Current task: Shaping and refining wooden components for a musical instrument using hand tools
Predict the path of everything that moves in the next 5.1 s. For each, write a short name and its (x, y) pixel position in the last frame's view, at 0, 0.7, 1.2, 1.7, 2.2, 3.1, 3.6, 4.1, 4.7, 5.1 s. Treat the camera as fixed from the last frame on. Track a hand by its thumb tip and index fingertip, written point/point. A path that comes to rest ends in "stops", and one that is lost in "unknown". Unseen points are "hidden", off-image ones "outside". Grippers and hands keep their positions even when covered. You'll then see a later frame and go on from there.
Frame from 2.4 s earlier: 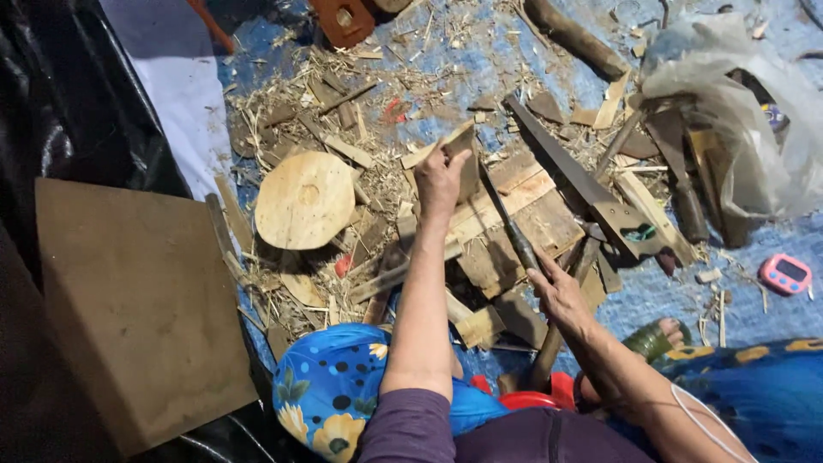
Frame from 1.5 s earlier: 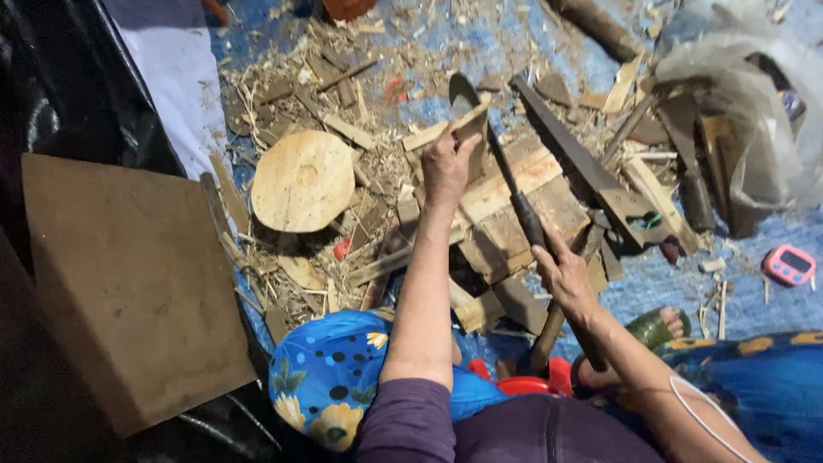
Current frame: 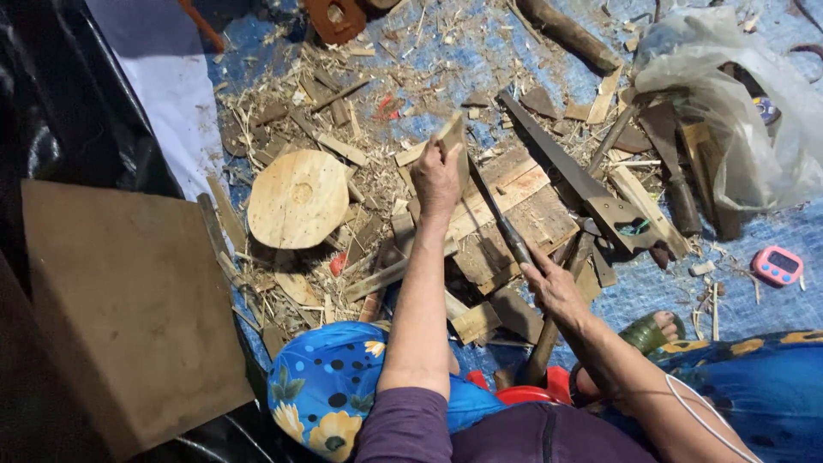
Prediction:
pale flat wooden slat: (451, 145) (448, 149) (448, 151) (445, 148) (445, 148) (445, 155) (472, 142) (470, 139) (465, 143) (455, 138)
left hand: (462, 149)/(446, 141) (457, 151)/(440, 141) (456, 153)/(438, 140) (455, 153)/(438, 147) (454, 154)/(433, 142) (452, 156)/(432, 143) (477, 147)/(464, 132) (474, 146)/(462, 132) (468, 146)/(451, 131) (463, 141)/(451, 136)

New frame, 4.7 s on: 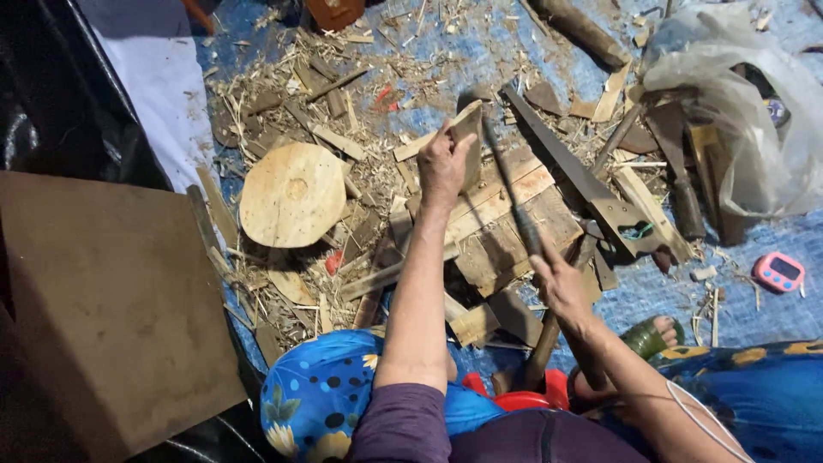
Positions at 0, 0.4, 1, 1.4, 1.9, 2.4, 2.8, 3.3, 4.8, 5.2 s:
pale flat wooden slat: (467, 135) (457, 129) (456, 134) (453, 145) (450, 154) (454, 151) (453, 146) (454, 153) (435, 186) (449, 182)
long-handled curved billhook knife: (525, 228) (515, 239) (518, 232) (526, 235) (525, 242) (526, 238) (523, 230) (520, 229) (605, 200) (622, 196)
left hand: (470, 138)/(453, 121) (466, 133)/(453, 127) (465, 131)/(451, 141) (456, 136)/(442, 128) (477, 145)/(434, 128) (459, 156)/(447, 156) (461, 155)/(449, 159) (462, 155)/(445, 163) (394, 147)/(402, 151) (412, 176)/(419, 171)
right hand: (526, 262)/(531, 233) (523, 268)/(526, 239) (523, 263)/(527, 237) (529, 265)/(532, 238) (530, 268)/(531, 244) (528, 268)/(531, 239) (527, 264)/(531, 235) (525, 262)/(529, 230) (590, 236)/(605, 211) (624, 239)/(635, 217)

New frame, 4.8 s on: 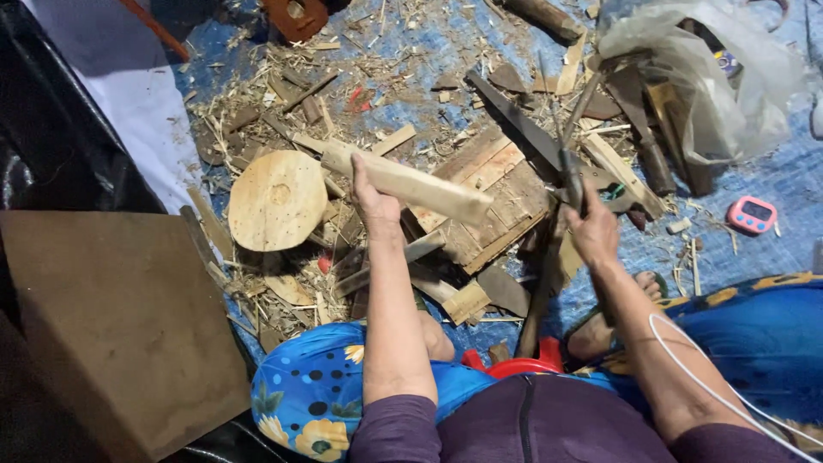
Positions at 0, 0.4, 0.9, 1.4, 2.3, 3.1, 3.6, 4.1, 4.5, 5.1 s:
pale flat wooden slat: (406, 183) (424, 178) (418, 182) (402, 164) (418, 188) (424, 190) (447, 191) (469, 202) (460, 208) (470, 196)
long-handled curved billhook knife: (571, 174) (593, 169) (648, 158) stops
small rectangular wooden offcut: (465, 301) (465, 301) (465, 301) (453, 294) (484, 318) stops
wooden-handled hammer: (547, 273) (547, 273) (547, 273) (547, 273) (550, 273) (593, 234) (573, 236) (579, 239) (577, 243) (585, 242)
left hand: (359, 151)/(371, 154) (388, 177)/(395, 172) (406, 171)/(413, 161) (395, 158)/(395, 148) (417, 177)/(419, 172) (426, 188)/(424, 177) (449, 189)/(438, 179) (474, 211)/(467, 195) (465, 234)/(455, 228) (458, 219)/(436, 216)
right hand: (565, 211)/(577, 185) (605, 212)/(612, 188) (514, 313)/(499, 293) (504, 290)/(489, 281) (541, 267)/(561, 267) (584, 226)/(597, 228) (549, 225)/(561, 219) (558, 212)/(559, 213) (553, 215)/(557, 211) (509, 179)/(519, 163)

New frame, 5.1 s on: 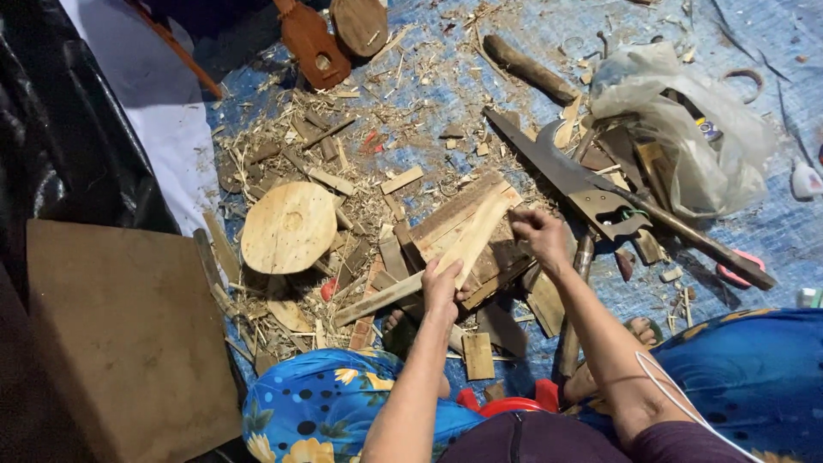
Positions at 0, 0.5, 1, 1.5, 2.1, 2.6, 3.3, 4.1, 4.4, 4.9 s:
pale flat wooden slat: (471, 240) (472, 240) (473, 250) (480, 246) (493, 210) (477, 199) (475, 212) (461, 220) (465, 226) (464, 228)
small dark piece of sandpaper: (519, 219) (462, 254) (489, 232) (513, 231) (524, 194) (483, 205) (483, 221) (494, 227) (480, 230) (481, 230)
left hand: (458, 260)/(438, 257) (459, 265)/(437, 263) (461, 263)/(446, 256) (461, 263)/(450, 252) (467, 245)/(459, 237) (459, 240)/(462, 233) (458, 238)/(462, 239) (456, 238)/(447, 236) (463, 244)/(457, 237) (460, 246)/(461, 239)
right hand: (507, 227)/(516, 213) (460, 253)/(456, 248) (483, 236)/(476, 228) (505, 232)/(499, 227) (520, 198)/(521, 195) (480, 222)/(472, 214) (479, 232)/(479, 226) (486, 218)/(486, 214) (474, 231)/(471, 227) (475, 235)/(481, 231)

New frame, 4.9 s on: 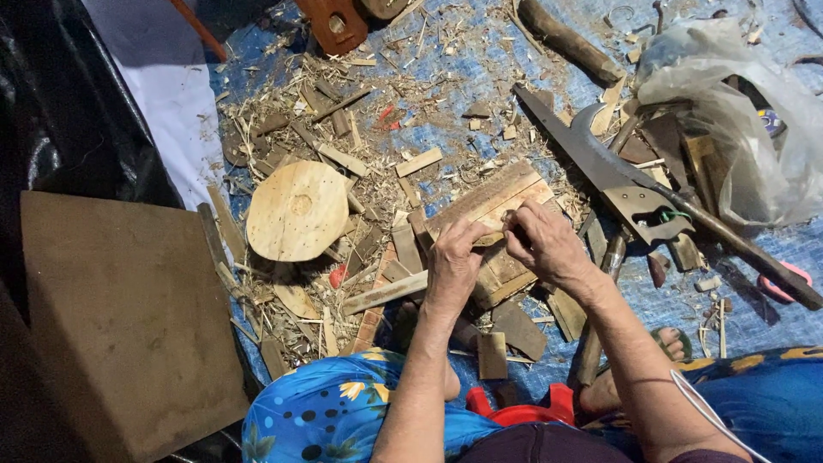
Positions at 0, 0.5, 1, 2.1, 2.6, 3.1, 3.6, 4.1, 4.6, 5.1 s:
pale flat wooden slat: (495, 224) (485, 225) (490, 239) (492, 237) (489, 236) (507, 242) (544, 237) (528, 221) (488, 215) (480, 216)
small dark piece of sandpaper: (513, 226) (524, 211) (537, 236) (502, 247) (532, 241) (518, 244) (564, 202) (590, 198) (484, 228) (495, 211)
left hand: (488, 243)/(492, 237) (466, 218)/(463, 220) (450, 224)/(453, 237) (468, 222)/(461, 222) (456, 222)/(458, 226) (499, 225)/(493, 229) (510, 229)/(501, 222) (491, 249)/(480, 233) (464, 234)/(456, 231) (463, 235)/(456, 232)
right hand: (506, 232)/(512, 227) (518, 213)/(517, 194) (529, 231)/(525, 225) (502, 245)/(494, 234) (522, 239)/(516, 227) (520, 237)/(518, 238) (576, 196)/(583, 190) (603, 185)/(608, 183) (488, 224)/(477, 222) (494, 216)/(479, 210)

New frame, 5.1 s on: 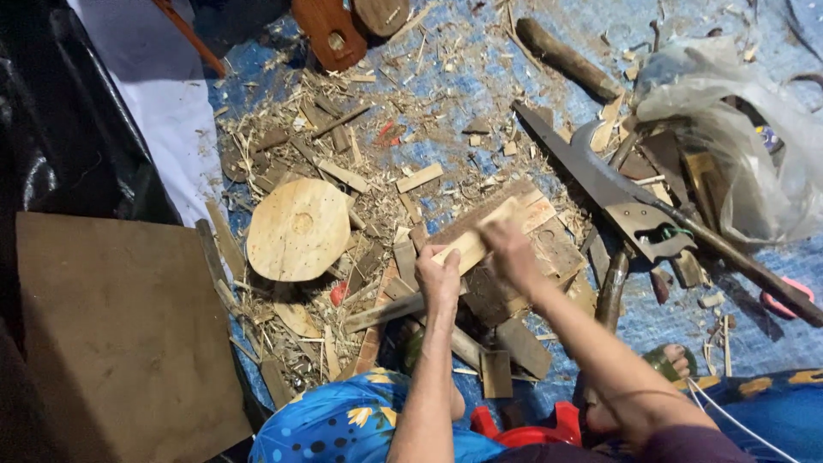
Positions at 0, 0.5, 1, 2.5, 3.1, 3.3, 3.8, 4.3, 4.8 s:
pale flat wooden slat: (477, 237) (479, 239) (484, 241) (481, 245) (486, 252) (478, 255) (473, 255) (473, 258) (470, 261)
small dark piece of sandpaper: (491, 231) (506, 220) (523, 210) (503, 227) (469, 255) (509, 233) (505, 233) (506, 247) (486, 253)
left hand: (460, 256)/(453, 253) (463, 256)/(457, 252) (463, 253)/(458, 249) (467, 268)/(423, 229) (454, 249)/(455, 251) (454, 254)/(447, 256) (451, 256)/(449, 253) stops
right hand: (491, 236)/(475, 230) (496, 227)/(487, 221) (513, 221)/(505, 210) (502, 231)/(494, 224) (473, 261)/(465, 255) (496, 245)/(486, 234) (495, 240)/(487, 231) (498, 249)/(487, 242) (481, 258)/(474, 247)

